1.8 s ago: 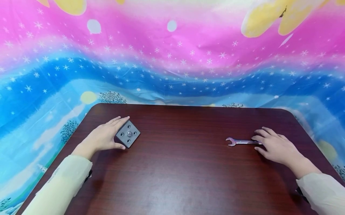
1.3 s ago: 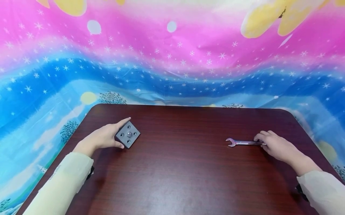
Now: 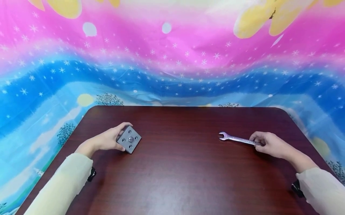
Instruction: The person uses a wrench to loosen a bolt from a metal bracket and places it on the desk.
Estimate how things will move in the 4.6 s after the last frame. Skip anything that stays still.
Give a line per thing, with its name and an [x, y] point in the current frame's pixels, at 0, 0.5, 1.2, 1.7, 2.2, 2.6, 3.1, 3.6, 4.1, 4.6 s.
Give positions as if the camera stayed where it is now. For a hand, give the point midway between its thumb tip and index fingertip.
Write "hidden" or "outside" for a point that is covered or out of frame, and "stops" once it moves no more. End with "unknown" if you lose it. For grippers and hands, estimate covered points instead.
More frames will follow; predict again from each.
gray square metal bracket with center bolt: [130, 139] [138, 139] [150, 141] [158, 140] [163, 134] [163, 132] [166, 132] [168, 132] [170, 142] [175, 152]
silver wrench: [241, 140] [235, 140] [222, 138] [211, 140] [199, 140] [193, 139] [190, 139] [192, 139] [194, 139] [195, 134]
left hand: [130, 138] [138, 138] [150, 140] [158, 140] [163, 134] [163, 132] [165, 131] [167, 131] [171, 141] [175, 150]
right hand: [255, 144] [248, 144] [234, 143] [224, 146] [211, 146] [204, 145] [202, 145] [201, 144] [202, 139] [202, 131]

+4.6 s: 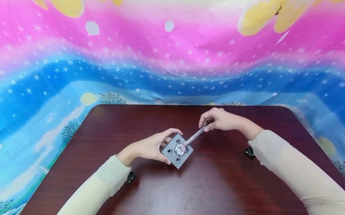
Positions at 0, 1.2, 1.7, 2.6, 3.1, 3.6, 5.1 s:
gray square metal bracket with center bolt: [178, 151] [170, 131] [171, 126] [174, 137] [177, 149] [176, 147] [173, 120]
left hand: [178, 149] [170, 131] [169, 126] [173, 136] [178, 148] [177, 146] [172, 122]
right hand: [205, 130] [211, 137] [207, 139] [205, 136] [204, 130] [207, 128] [203, 137]

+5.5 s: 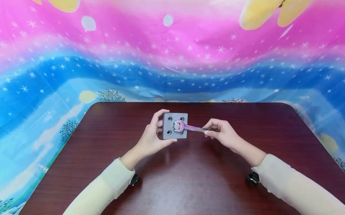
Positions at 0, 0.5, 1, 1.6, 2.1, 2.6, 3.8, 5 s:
gray square metal bracket with center bolt: [175, 126] [177, 139] [182, 150] [178, 139] [174, 121] [173, 117] [174, 128] [183, 148]
silver wrench: [198, 129] [199, 130] [201, 133] [205, 128] [201, 128] [196, 128] [197, 129] [201, 127]
left hand: [174, 126] [178, 138] [184, 148] [178, 138] [173, 122] [172, 119] [173, 128] [183, 147]
right hand: [206, 131] [206, 128] [207, 129] [215, 127] [212, 132] [205, 134] [204, 131] [206, 124]

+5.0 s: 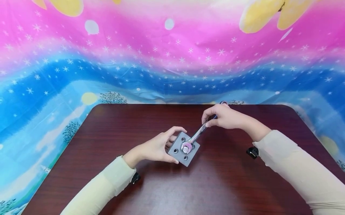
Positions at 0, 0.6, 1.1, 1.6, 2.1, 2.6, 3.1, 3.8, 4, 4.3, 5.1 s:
gray square metal bracket with center bolt: [184, 149] [179, 138] [173, 126] [172, 122] [173, 125] [175, 133] [181, 147] [182, 148] [181, 147] [177, 139] [169, 121]
silver wrench: [202, 128] [206, 126] [208, 125] [199, 129] [198, 130] [200, 128] [202, 126] [201, 123] [202, 123] [206, 121] [200, 126]
left hand: [184, 148] [178, 138] [171, 126] [170, 122] [171, 125] [175, 133] [182, 147] [182, 148] [181, 147] [176, 138] [167, 122]
right hand: [207, 126] [214, 126] [218, 128] [207, 133] [206, 134] [207, 129] [206, 125] [206, 123] [208, 120] [214, 119] [207, 131]

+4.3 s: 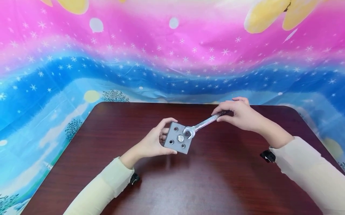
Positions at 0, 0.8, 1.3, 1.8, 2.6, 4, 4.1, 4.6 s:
gray square metal bracket with center bolt: [179, 138] [172, 120] [172, 119] [174, 124] [181, 146] [177, 129] [176, 126] [175, 125]
silver wrench: [209, 121] [202, 126] [197, 128] [198, 129] [205, 133] [210, 129] [208, 131] [202, 137]
left hand: [178, 137] [170, 121] [170, 120] [172, 125] [181, 146] [176, 130] [175, 128] [173, 126]
right hand: [217, 119] [209, 131] [204, 134] [205, 133] [209, 134] [219, 135] [217, 137] [210, 143]

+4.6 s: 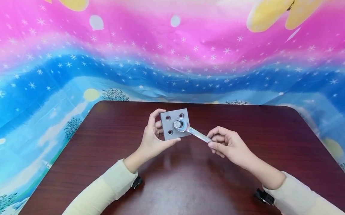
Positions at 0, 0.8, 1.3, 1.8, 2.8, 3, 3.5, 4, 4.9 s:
gray square metal bracket with center bolt: [176, 124] [177, 128] [176, 142] [179, 154] [178, 155] [176, 150] [174, 128] [170, 121] [176, 132]
silver wrench: [202, 137] [202, 137] [202, 139] [203, 139] [203, 139] [207, 135] [205, 135] [197, 133] [200, 134]
left hand: [174, 126] [175, 129] [175, 143] [180, 154] [178, 155] [177, 150] [172, 130] [169, 122] [174, 133]
right hand: [211, 143] [208, 141] [209, 141] [209, 140] [210, 140] [214, 136] [214, 138] [204, 137] [207, 136]

